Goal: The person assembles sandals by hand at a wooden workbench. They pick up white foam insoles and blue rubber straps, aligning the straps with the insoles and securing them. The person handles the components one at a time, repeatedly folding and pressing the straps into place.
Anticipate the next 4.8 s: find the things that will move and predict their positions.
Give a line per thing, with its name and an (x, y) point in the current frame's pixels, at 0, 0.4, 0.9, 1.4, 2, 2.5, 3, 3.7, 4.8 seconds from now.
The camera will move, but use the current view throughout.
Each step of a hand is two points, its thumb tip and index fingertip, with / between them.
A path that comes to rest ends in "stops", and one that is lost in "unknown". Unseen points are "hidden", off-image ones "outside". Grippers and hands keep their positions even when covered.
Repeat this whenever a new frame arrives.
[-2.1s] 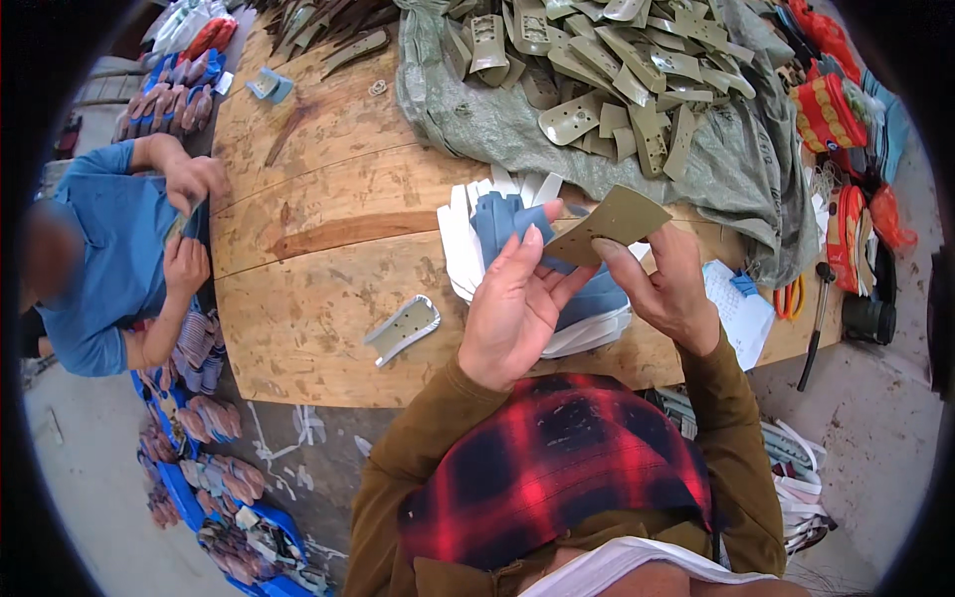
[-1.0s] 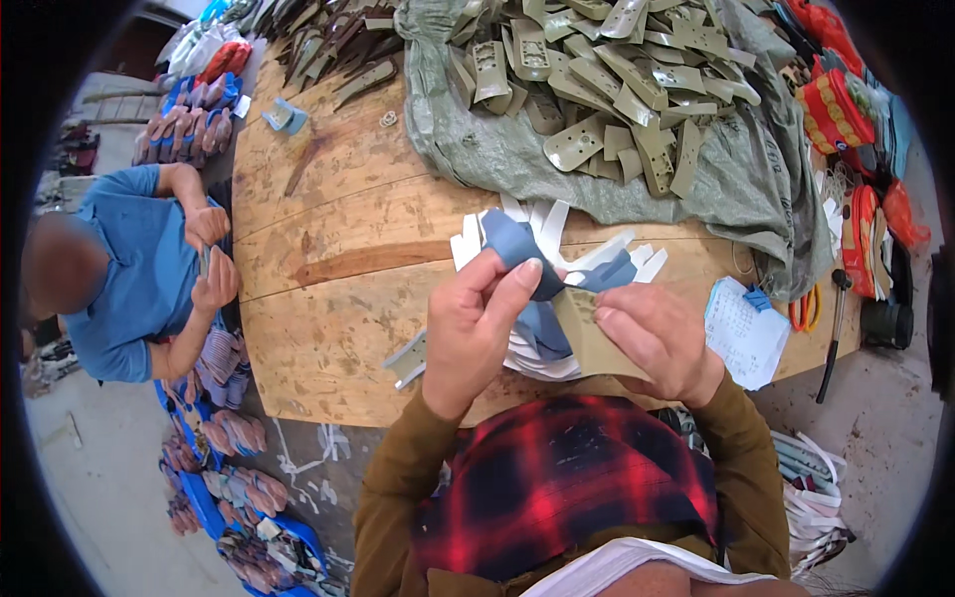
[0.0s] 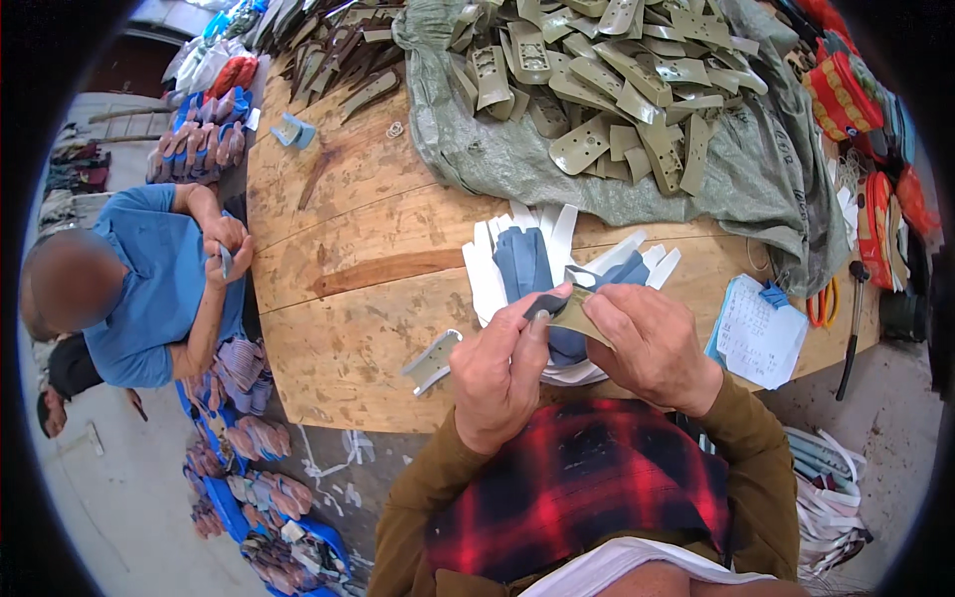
olive perforated insole piece: (576, 315) (581, 302) (589, 293) (578, 277) (585, 277) (515, 355) (539, 391) (545, 376) (639, 360)
blue strap: (546, 304) (557, 300) (576, 337) (580, 313) (585, 283) (520, 278) (561, 301) (585, 292) (672, 351)
left hand: (541, 321)/(551, 290) (553, 320)/(565, 287) (569, 267)/(560, 271) (590, 302)/(574, 248) (586, 307)/(573, 244) (532, 352)/(514, 334) (548, 381)/(532, 367) (564, 380)/(542, 359) (637, 364)/(647, 350)
right hand: (596, 333)/(590, 304) (600, 326)/(594, 296) (592, 315)/(578, 283) (606, 285)/(579, 252) (606, 287)/(588, 236) (643, 284)/(632, 265) (589, 316)/(559, 342) (611, 273)/(573, 278) (670, 376)/(667, 360)

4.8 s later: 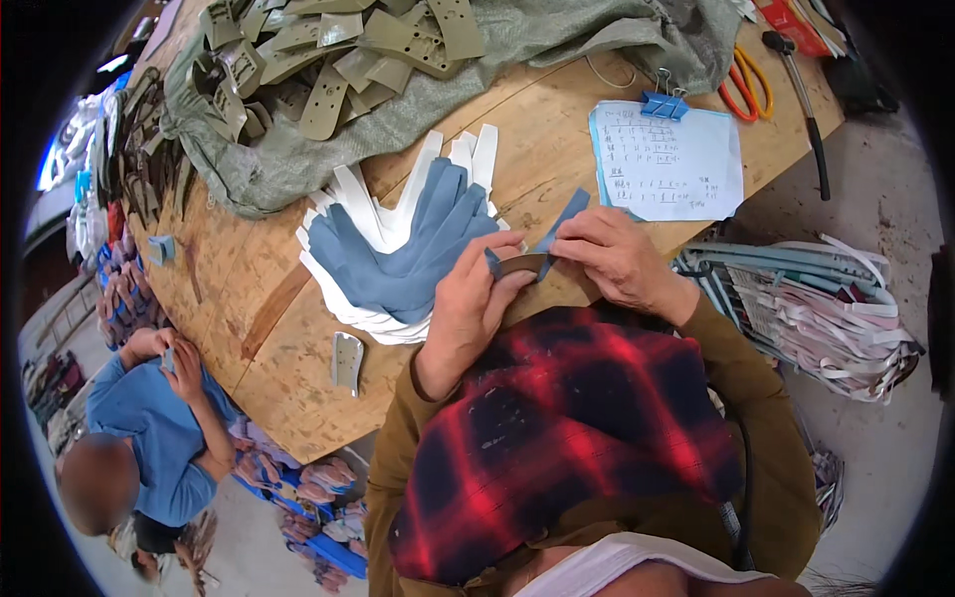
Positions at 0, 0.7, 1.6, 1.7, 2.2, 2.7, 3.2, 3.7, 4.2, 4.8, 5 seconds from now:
olive perforated insole piece: (522, 266) (516, 260) (490, 330) (478, 343) (381, 355) (350, 343) (352, 321) (337, 316) (324, 337) (244, 341) (171, 455)
blue strap: (558, 236) (552, 241) (506, 247) (486, 262) (385, 272) (368, 271) (372, 281) (366, 308) (365, 378) (255, 338) (172, 447)
left hand: (519, 272)/(520, 252) (522, 273)/(511, 254) (507, 328)/(485, 303) (498, 338)/(472, 311) (459, 320)/(419, 307) (449, 289)/(421, 284) (433, 277)/(421, 259) (435, 261)/(421, 241) (431, 276)/(431, 253) (248, 344)/(232, 339) (324, 331)/(302, 315)
right hand: (577, 261)/(558, 248) (584, 267)/(574, 261) (574, 301)/(558, 306) (547, 280)/(511, 294) (465, 245)/(441, 240) (458, 245)/(436, 230) (456, 234)/(440, 235) (476, 212)/(442, 216) (430, 250)/(421, 251) (416, 280)/(412, 266) (425, 276)/(420, 267)

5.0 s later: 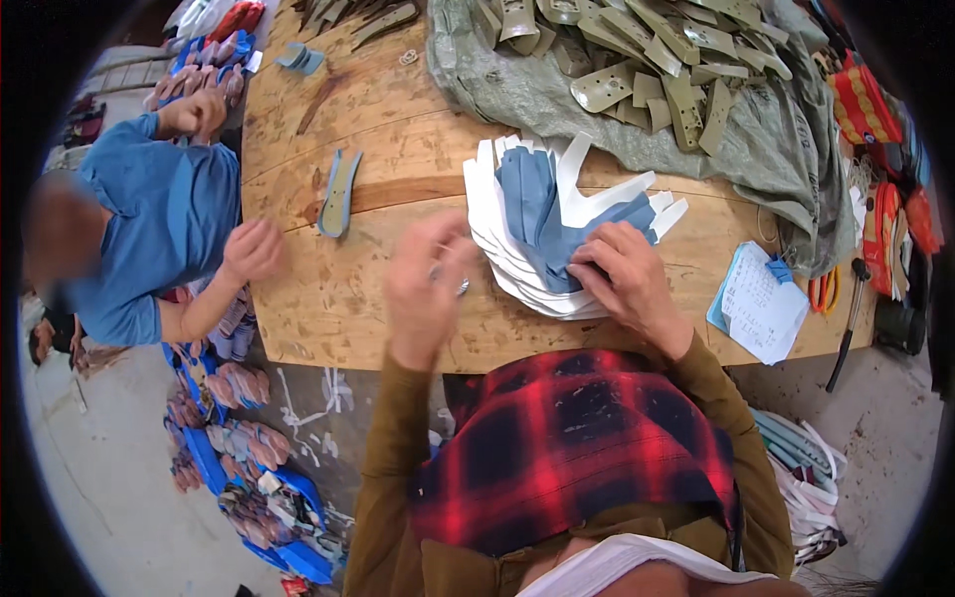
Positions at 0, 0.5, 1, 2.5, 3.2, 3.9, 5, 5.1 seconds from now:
olive perforated insole piece: (715, 118) (715, 118) hidden hidden hidden hidden (657, 197) (679, 188)
blue strap: (555, 251) (570, 249) (617, 132) (566, 151) (569, 162) (561, 160) (587, 209) (589, 213)
left hand: (467, 248)/(457, 218) (552, 280)/(543, 263) (565, 286)/(554, 274) (544, 136)/(570, 109) (559, 149)/(583, 123) (524, 146)/(560, 114) (552, 184)/(601, 162) (549, 182)/(597, 160)
right hand: (579, 269)/(585, 259) (592, 243)/(593, 244) (666, 97)/(655, 102) (770, 119)/(777, 103) (771, 120)/(773, 93) (778, 103)/(766, 82) (646, 227)/(652, 172) (666, 218)/(679, 164)

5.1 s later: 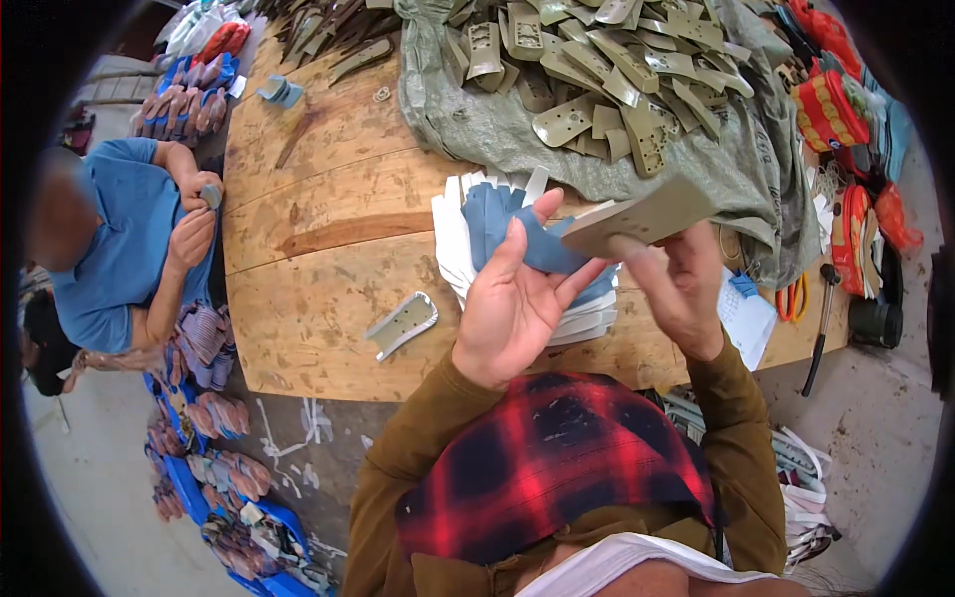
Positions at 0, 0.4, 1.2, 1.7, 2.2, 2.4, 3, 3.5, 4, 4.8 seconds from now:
olive perforated insole piece: (639, 216) (653, 212) (606, 237) (607, 255) (578, 290) (574, 284) (572, 258) (573, 263) (579, 238) (521, 287)
blue strap: (549, 246) (553, 250) (541, 238) (539, 227) (519, 249) (530, 265) (539, 257) (553, 207) (556, 212) (562, 214)
left hand: (510, 218)/(556, 195) (507, 217)/(553, 195) (512, 217)/(558, 195) (518, 214)/(563, 197) (533, 251)/(544, 235) (540, 264)/(550, 244) (538, 263)/(558, 233) (561, 224)/(561, 226) (552, 247)/(540, 257) (533, 286)/(524, 260)
right hand: (620, 247)/(633, 195) (637, 241)/(651, 194) (590, 262)/(599, 219) (591, 271)/(602, 231) (598, 297)/(595, 273) (594, 290)/(592, 264) (594, 268)/(594, 242) (575, 295)/(565, 236) (584, 272)/(576, 225) (566, 219)/(536, 219)

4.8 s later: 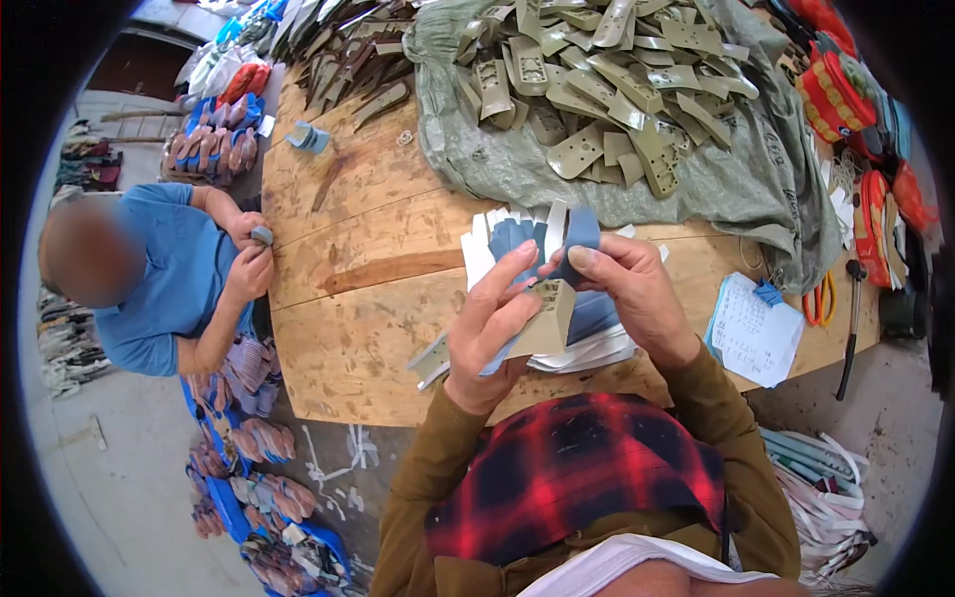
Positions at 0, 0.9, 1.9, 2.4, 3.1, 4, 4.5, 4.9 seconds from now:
olive perforated insole piece: (543, 318) (568, 285) (397, 273) (341, 300) stops
blue strap: (576, 246) (597, 267) (411, 287) (350, 306) stops
olive perforated insole piece: (654, 154) (654, 154) (654, 154) (654, 154) (651, 146) (706, 183) (734, 205) (637, 256)
blue strap: hidden hidden (551, 295) (537, 279) (503, 215) (547, 253) (570, 263) (566, 270)
left hand: (553, 317)/(541, 295) (547, 291)/(548, 273) (410, 279)/(401, 267) (529, 289)/(574, 303) (480, 210)/(513, 195) (520, 238)/(554, 216) (541, 244)/(578, 227) (551, 254)/(585, 232)
right hand: (579, 252)/(553, 253) (606, 265)/(579, 261) (593, 262)/(587, 262) (567, 300)/(571, 285) (657, 164)/(674, 147) (710, 202)/(716, 193) (720, 218)/(720, 206) (623, 282)/(615, 247)

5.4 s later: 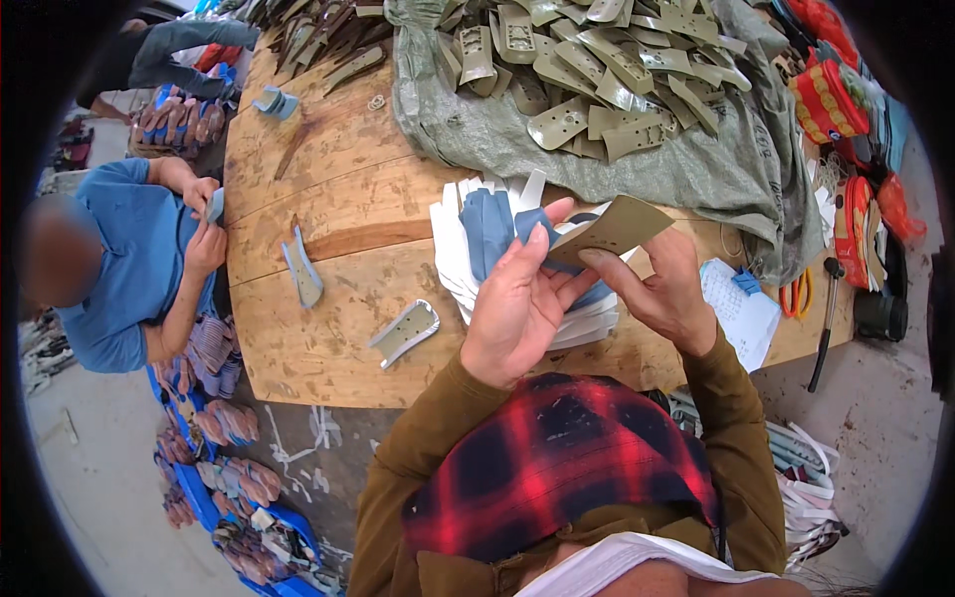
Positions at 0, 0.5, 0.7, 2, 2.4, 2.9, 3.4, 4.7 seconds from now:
olive perforated insole piece: (612, 231) (610, 250) (596, 290) (605, 237) (625, 219) (597, 240) (563, 236) (531, 255)
blue strap: (537, 231) (538, 223) (512, 220) (542, 216) (577, 198) (549, 244) (520, 227) (571, 225)
left hand: (533, 224)/(568, 203) (522, 216)/(562, 197) (516, 217)/(529, 212) (537, 213)/(576, 206) (550, 203)/(602, 200) (582, 166)/(561, 210) (565, 257)/(571, 201) (520, 256)/(513, 250)
right hand: (598, 256)/(587, 214) (591, 270)/(598, 236) (602, 290)/(596, 264) (609, 256)/(615, 241) (601, 264)/(590, 203) (575, 273)/(567, 221) (574, 254)/(566, 212) (568, 235)/(549, 220)

